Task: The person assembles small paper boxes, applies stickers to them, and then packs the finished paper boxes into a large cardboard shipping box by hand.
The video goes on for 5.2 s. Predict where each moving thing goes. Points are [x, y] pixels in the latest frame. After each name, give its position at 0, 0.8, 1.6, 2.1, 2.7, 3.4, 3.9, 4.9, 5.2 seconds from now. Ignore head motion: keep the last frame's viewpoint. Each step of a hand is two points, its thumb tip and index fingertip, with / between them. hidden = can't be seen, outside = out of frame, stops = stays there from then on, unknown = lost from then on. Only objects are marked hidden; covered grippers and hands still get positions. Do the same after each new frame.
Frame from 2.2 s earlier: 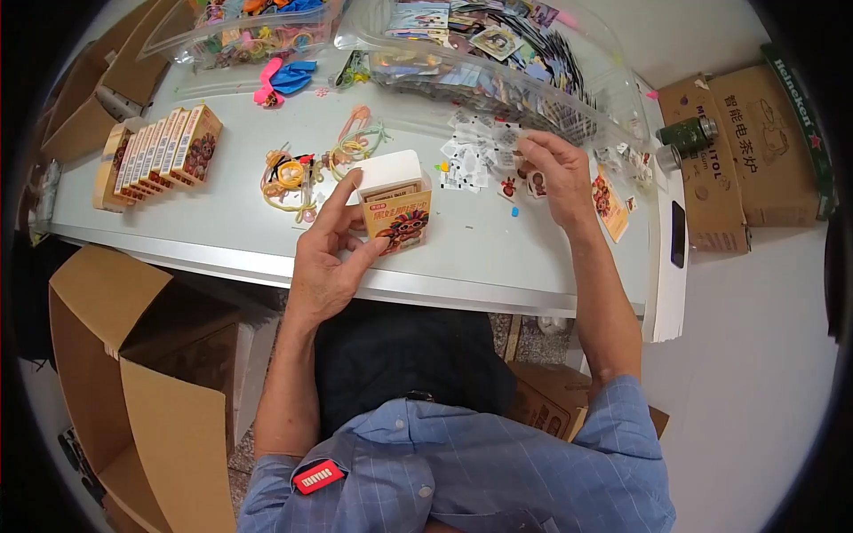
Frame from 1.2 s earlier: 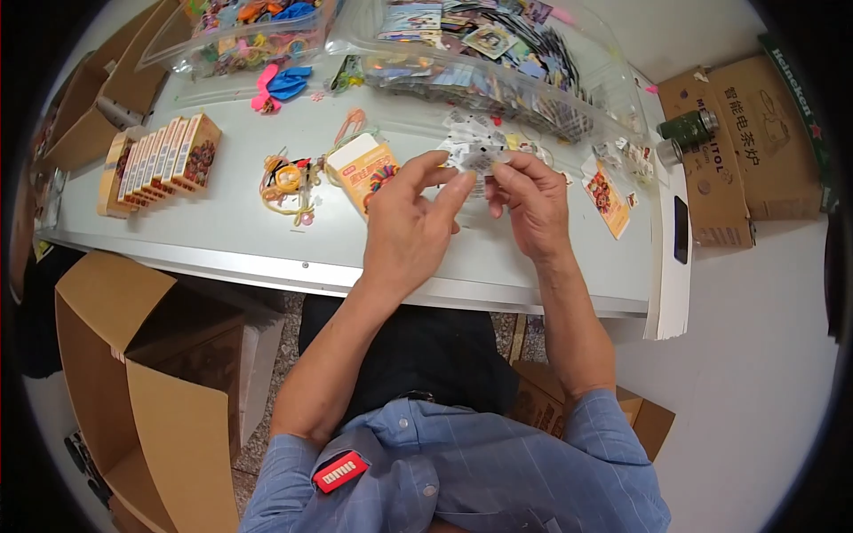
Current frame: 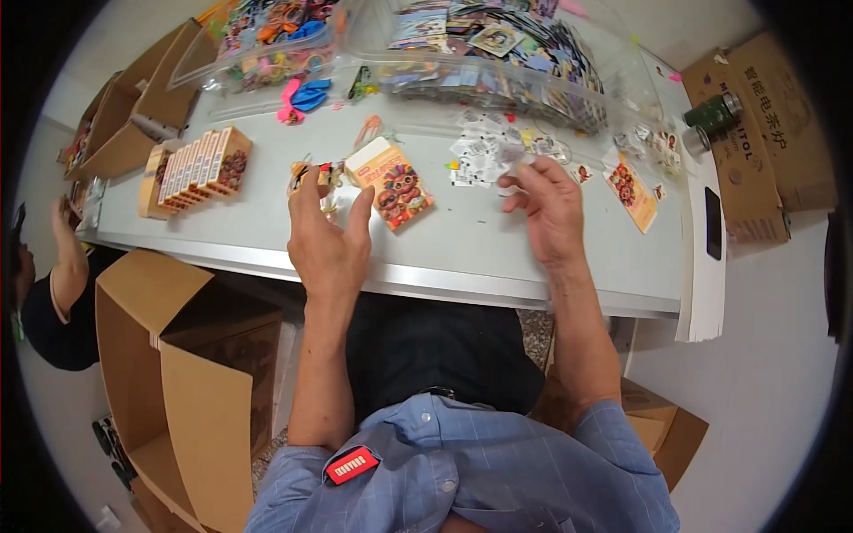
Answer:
small orange printed paper box: [392, 184] [421, 202] [433, 201] [458, 150] [403, 159] [320, 239] [401, 223] [485, 305] [490, 312]
small white-backed sticker: [513, 167] [463, 184] hidden hidden hidden hidden hidden hidden hidden
flattened orange paper box: [632, 195] [632, 195] [632, 195] [632, 195] [632, 195] [509, 162] [589, 205] [643, 273] [638, 282]
left hand: [368, 194]/[321, 170] [409, 233]/[387, 177] [417, 237]/[393, 178] [441, 185]/[409, 121] [399, 194]/[357, 143] [321, 267]/[280, 230] [384, 255]/[362, 217] [445, 321]/[442, 296] [450, 326]/[451, 305]
right hand: [533, 169]/[523, 159] [487, 191]/[481, 179] [506, 178]/[498, 165] [469, 470]/[464, 464] [517, 447]/[538, 391] [511, 180]/[524, 148] [584, 217]/[608, 203] [637, 291]/[653, 283] [634, 301]/[651, 292]

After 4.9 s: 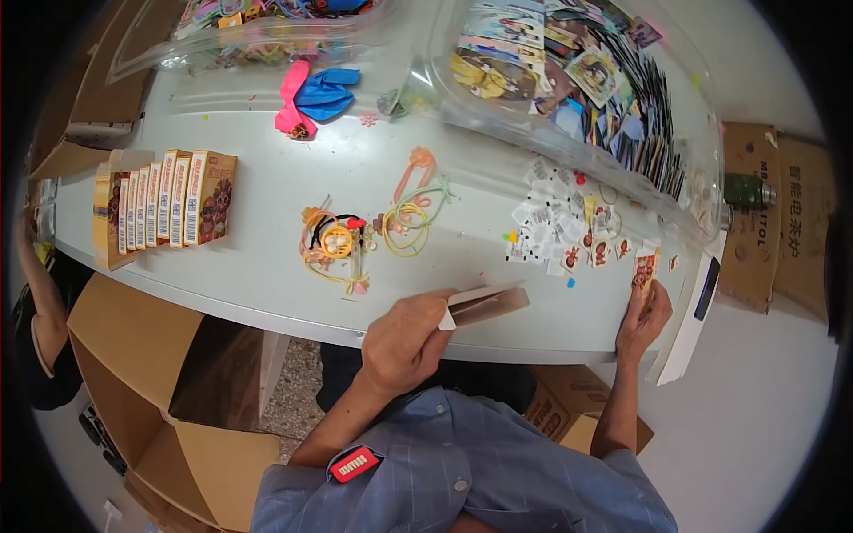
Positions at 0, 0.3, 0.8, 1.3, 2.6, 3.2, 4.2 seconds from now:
small orange printed paper box: [485, 305] [491, 312] [467, 263] [488, 286] [483, 261] stops
flattened orange paper box: [644, 273] [639, 283] [624, 296] stops
orange-pink cord trinket: [416, 173] [416, 173] [416, 173] [449, 161] [504, 305] [502, 274] [512, 289]
green cord trinket: [425, 205] [425, 205] [425, 205] [425, 205] [425, 205] [452, 202] [564, 287]
yellow cord trinket: [404, 229] [404, 229] [404, 229] [404, 229] [404, 229] [404, 229] [541, 220]
left hand: [446, 321]/[442, 296] [451, 326]/[452, 305] [436, 279]/[420, 254] [459, 306]/[446, 279] [456, 291]/[448, 255] [459, 295]/[453, 264] [458, 289]/[452, 251]
right hand: [638, 292]/[654, 283] [634, 301]/[652, 292] [531, 214]/[544, 181] [454, 172]/[471, 160] [521, 264]/[524, 256] [476, 198]/[478, 189] [582, 251]/[593, 236]

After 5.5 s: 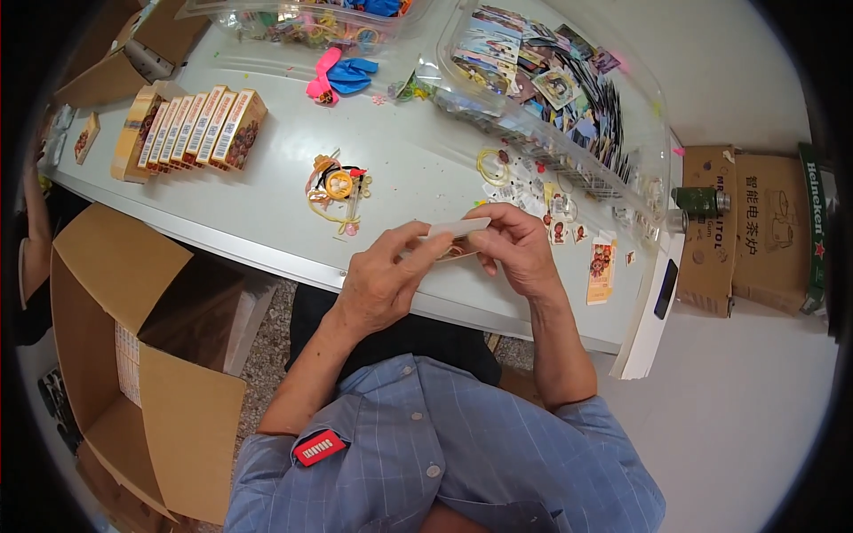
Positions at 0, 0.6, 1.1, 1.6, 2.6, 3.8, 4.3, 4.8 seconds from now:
small orange printed paper box: [454, 240] [445, 246] [428, 280] [434, 278] [435, 283] [432, 273] [428, 281] [441, 257]
left hand: [423, 262]/[439, 227] [424, 245]/[430, 217] [421, 268]/[434, 251] [433, 266]/[435, 253] [428, 263]/[436, 256] [430, 253]/[437, 239] [421, 260]/[426, 249] [424, 278]/[434, 247]
right hand: [476, 235]/[466, 218] [465, 253]/[463, 233] [457, 280]/[457, 261] [460, 273]/[454, 255] [466, 266]/[456, 255] [458, 259]/[452, 242] [450, 266]/[446, 253] [456, 274]/[456, 259]

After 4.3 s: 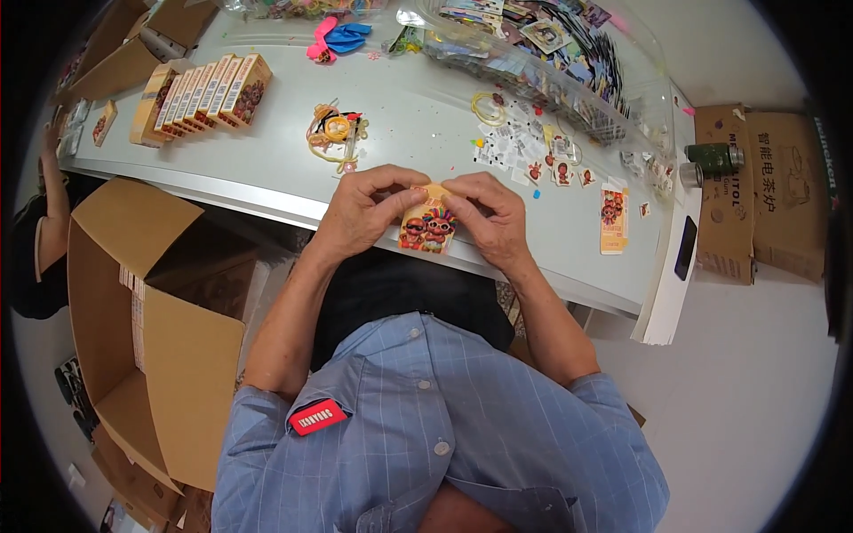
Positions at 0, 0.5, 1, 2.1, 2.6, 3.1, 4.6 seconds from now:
small orange printed paper box: [428, 220] [436, 190] [280, 89] [266, 108] [265, 96] [269, 88] [39, 271]
row of small orange paper boxes: [213, 95] [213, 95] [213, 95] [210, 105] [217, 97] [225, 100] [55, 334]
left hand: [419, 197]/[424, 189] [421, 214]/[428, 179] [286, 116]/[263, 97] [190, 112]/[161, 134] [197, 105]/[171, 113] [207, 119]/[193, 116] [67, 377]/[58, 369]
right hand: [450, 204]/[444, 191] [454, 210]/[451, 190] [415, 178]/[413, 140] [238, 72]/[245, 61] [276, 80]/[312, 67] [249, 85]/[267, 85] [48, 304]/[42, 270]

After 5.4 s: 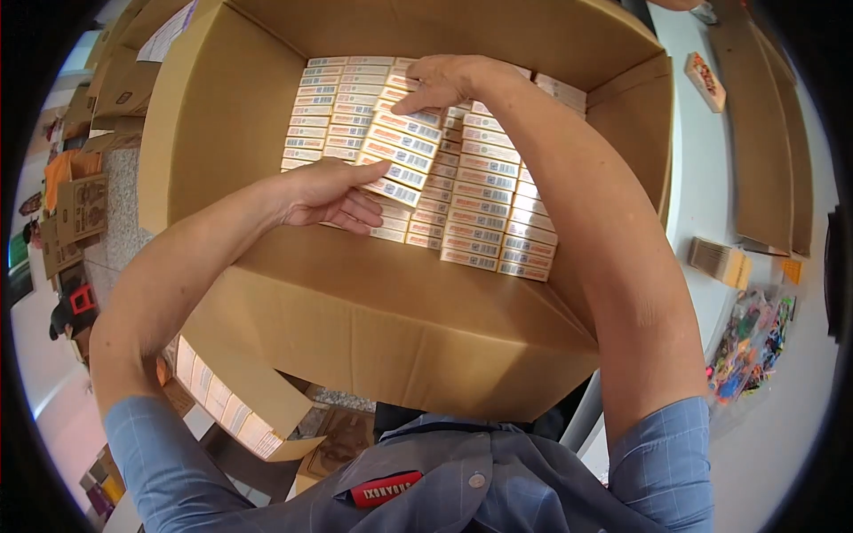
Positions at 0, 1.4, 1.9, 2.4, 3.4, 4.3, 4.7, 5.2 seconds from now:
small orange printed paper box: [404, 73] hidden [426, 145] stops
row of small orange paper boxes: [403, 137] [411, 196] [421, 207] stops
left hand: [389, 162]/[384, 193] [416, 137]/[422, 164] [386, 99]/[369, 115] [648, 414]/[685, 378] [540, 406]/[536, 397] [555, 372]/[563, 354] stops
right hand: [386, 113]/[404, 88] [437, 152]/[433, 126] [683, 380]/[704, 360] [595, 481]/[607, 478] [573, 471]/[577, 469] [577, 475]/[581, 473] stops

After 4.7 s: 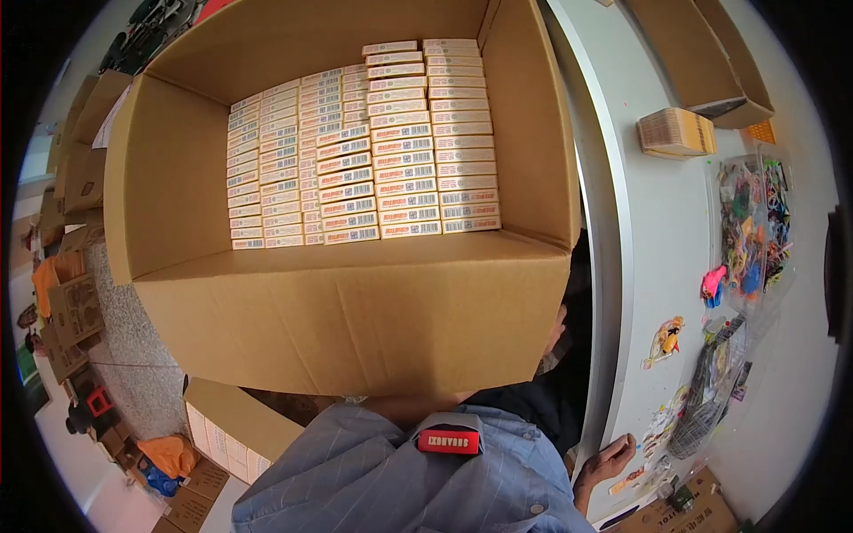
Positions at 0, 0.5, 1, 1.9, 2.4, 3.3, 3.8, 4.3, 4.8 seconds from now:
left hand: [561, 329]/[559, 311] [562, 329]/[561, 312] [562, 328]/[561, 309] [558, 327]/[560, 308] [563, 331]/[562, 320] [565, 329]/[564, 318] [563, 341]/[559, 328] [549, 358]/[549, 341] [609, 351]/[638, 319]
right hand: [624, 439]/[627, 436] [625, 440]/[629, 437] [627, 439]/[631, 436] [627, 438]/[629, 436] [627, 438]/[628, 436] [628, 434]/[630, 432] [614, 440]/[620, 435] [613, 430]/[614, 434] [606, 426]/[603, 430]

